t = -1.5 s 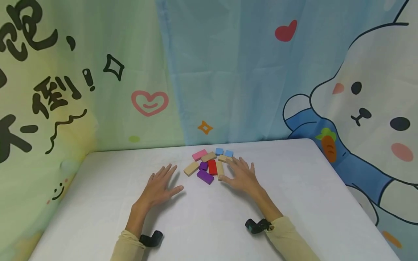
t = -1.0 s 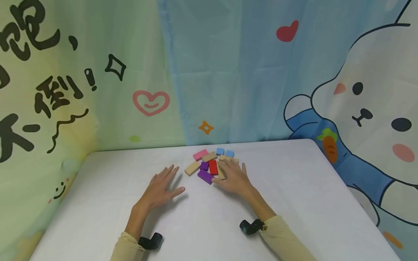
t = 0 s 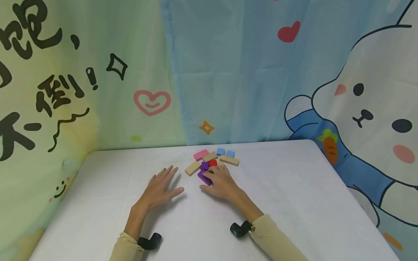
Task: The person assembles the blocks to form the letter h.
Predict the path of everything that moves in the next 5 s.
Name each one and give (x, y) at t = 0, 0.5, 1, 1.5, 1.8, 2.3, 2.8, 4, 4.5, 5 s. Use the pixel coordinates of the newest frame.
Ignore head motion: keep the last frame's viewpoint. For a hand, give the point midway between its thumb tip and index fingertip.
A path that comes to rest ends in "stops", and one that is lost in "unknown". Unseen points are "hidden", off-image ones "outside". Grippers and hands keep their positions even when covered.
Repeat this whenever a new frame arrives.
long purple block: (204, 178) (201, 181) (200, 182) (187, 193) (177, 200) (169, 206) stops
left hand: (187, 176) (186, 183) (184, 187) (180, 189) unknown
right hand: (207, 179) (207, 181) (205, 183) (193, 194) (182, 197) (174, 202) (187, 185) (200, 168) stops

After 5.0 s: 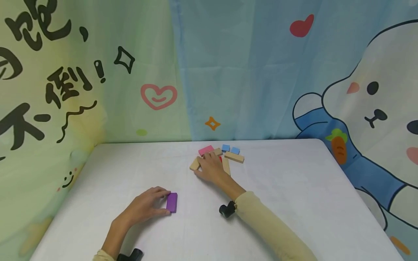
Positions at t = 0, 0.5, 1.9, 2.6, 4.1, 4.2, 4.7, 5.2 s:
plain wooden block: (195, 164) (190, 168) (174, 184) stops
right hand: (202, 164) (196, 167) (182, 182) (181, 183) (181, 183) (181, 183) (196, 171) (209, 163)

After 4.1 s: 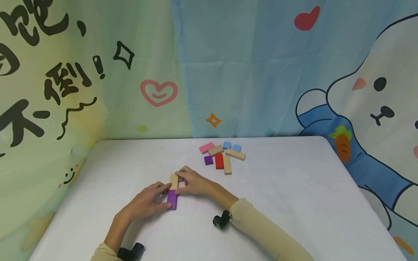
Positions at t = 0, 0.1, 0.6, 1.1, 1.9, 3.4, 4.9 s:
small purple cube: (208, 160) (208, 160) (208, 160) (208, 160) (207, 164) (207, 164) (177, 167)
right hand: (181, 181) (181, 181) (197, 168) (210, 160) (211, 162) (212, 162) (183, 166)

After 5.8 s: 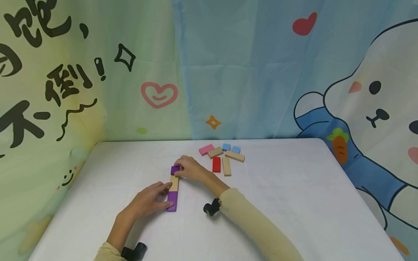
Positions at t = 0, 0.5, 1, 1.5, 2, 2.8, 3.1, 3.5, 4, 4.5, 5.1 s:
right hand: (180, 170) (181, 171) (181, 171) (181, 171) (182, 167) (195, 158) (203, 152) (210, 148) (210, 147) (212, 149) (205, 148)

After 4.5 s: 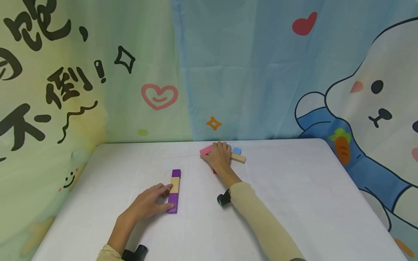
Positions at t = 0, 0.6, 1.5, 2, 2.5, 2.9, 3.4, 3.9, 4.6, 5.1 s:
pink block: (206, 150) (201, 149) (178, 161) stops
right hand: (212, 150) (206, 149) (184, 159) (182, 159) (183, 160) (183, 161) (184, 160) (198, 152) (222, 155) (219, 155)

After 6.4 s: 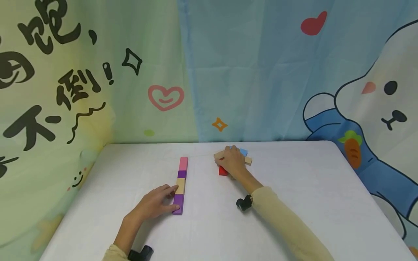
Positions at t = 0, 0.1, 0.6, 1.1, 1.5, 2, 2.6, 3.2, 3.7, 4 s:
darker wooden block: (219, 154) (219, 154) (209, 152) (197, 150) (187, 149) stops
right hand: (226, 156) (226, 156) (214, 153) (203, 151) (193, 150) (189, 150) (190, 150) (191, 150) stops

